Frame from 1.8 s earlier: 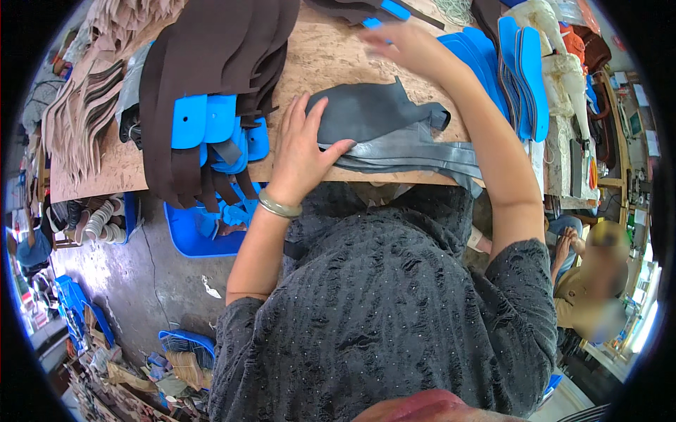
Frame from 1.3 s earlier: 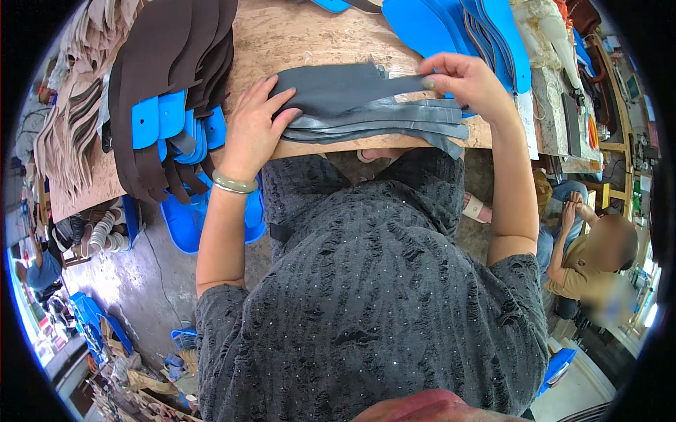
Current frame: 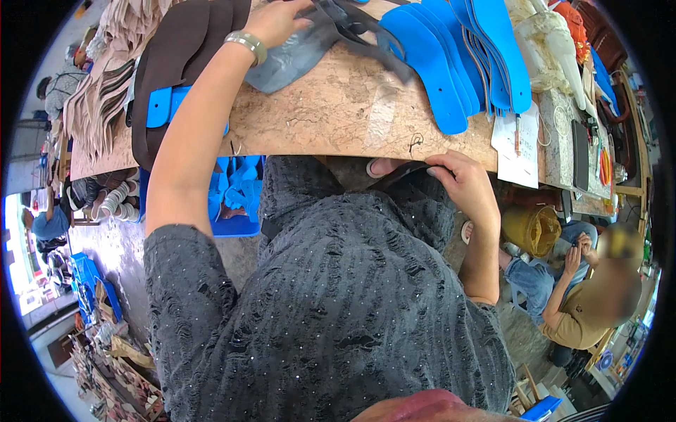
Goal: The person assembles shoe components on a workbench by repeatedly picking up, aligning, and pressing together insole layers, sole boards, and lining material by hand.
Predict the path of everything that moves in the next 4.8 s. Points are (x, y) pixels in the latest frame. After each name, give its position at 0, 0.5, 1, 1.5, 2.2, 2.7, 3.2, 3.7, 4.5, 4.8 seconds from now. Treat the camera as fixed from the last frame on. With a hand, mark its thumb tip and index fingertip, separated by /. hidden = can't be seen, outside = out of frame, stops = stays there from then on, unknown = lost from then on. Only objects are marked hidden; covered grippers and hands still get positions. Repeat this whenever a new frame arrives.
gray lining piece with strap: (407, 174) (411, 171) (327, 128) (321, 122) (325, 143) (339, 157) (338, 160) (353, 154) (345, 153) (325, 155)
pink and blue insole board: (505, 51) (505, 51) (505, 51) (538, 51) (338, 113) (337, 124) (330, 127) (338, 120) (343, 123) (325, 122)
left hand: (307, 21)/(308, 8) (364, 192)/(390, 167) (305, 106)/(305, 82) (358, 170)/(364, 138) (272, 151)/(269, 140) (269, 155)/(265, 146) (271, 157)/(264, 144) (317, 146)/(323, 101) (314, 147)/(321, 104) (283, 118)/(295, 78)
right hand: (434, 171)/(433, 162) (464, 92)/(449, 75) (500, 97)/(515, 86) (550, 83)/(550, 72) (387, 147)/(382, 109) (388, 136)/(371, 104) (385, 137)/(369, 105) (392, 123)/(382, 93) (399, 132)/(388, 102) (390, 126)/(376, 100)

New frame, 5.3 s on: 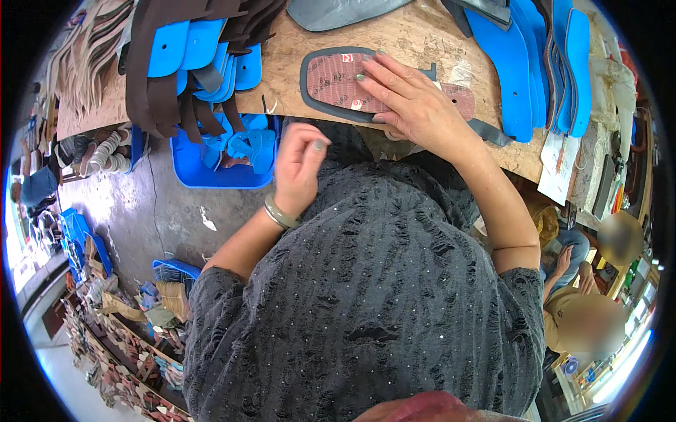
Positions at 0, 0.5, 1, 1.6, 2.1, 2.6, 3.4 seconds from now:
gray lining piece with strap: (343, 111) (315, 119) (319, 77) (362, 79) outside stops
pink and blue insole board: (372, 87) (345, 100) (390, 97) (403, 66) hidden hidden hidden
left hand: (317, 139)/(324, 137) (326, 129)/(355, 98) (370, 104)/(386, 82) (378, 44)/(386, 39) (367, 79)/(368, 55) (373, 76)/(375, 60) (410, 22)/outside
right hand: (382, 117)/(366, 80) (366, 143)/(354, 100) (428, 110)/(426, 51) (415, 101)/(409, 81) unknown

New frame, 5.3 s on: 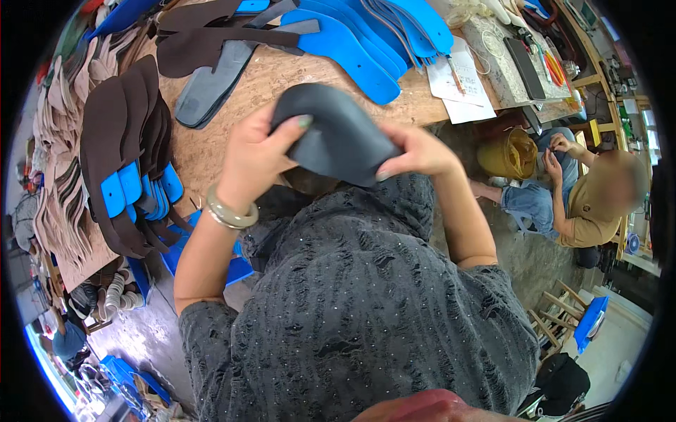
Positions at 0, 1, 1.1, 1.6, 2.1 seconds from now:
gray lining piece with strap: (336, 135) (262, 153) (258, 151) (231, 148) (259, 178)
pink and blue insole board: (428, 21) outside (362, 17) (224, 192) (224, 162)
left hand: (311, 123)/(318, 109) (229, 176)/(218, 161) (220, 176)/(207, 158) (218, 202)/(210, 175) (237, 193)/(201, 180)
right hand: (380, 166)/(370, 130) (401, 39)/(409, 17) (401, 57)/(404, 30) (333, 164)/(287, 137) (325, 139)/(298, 116)

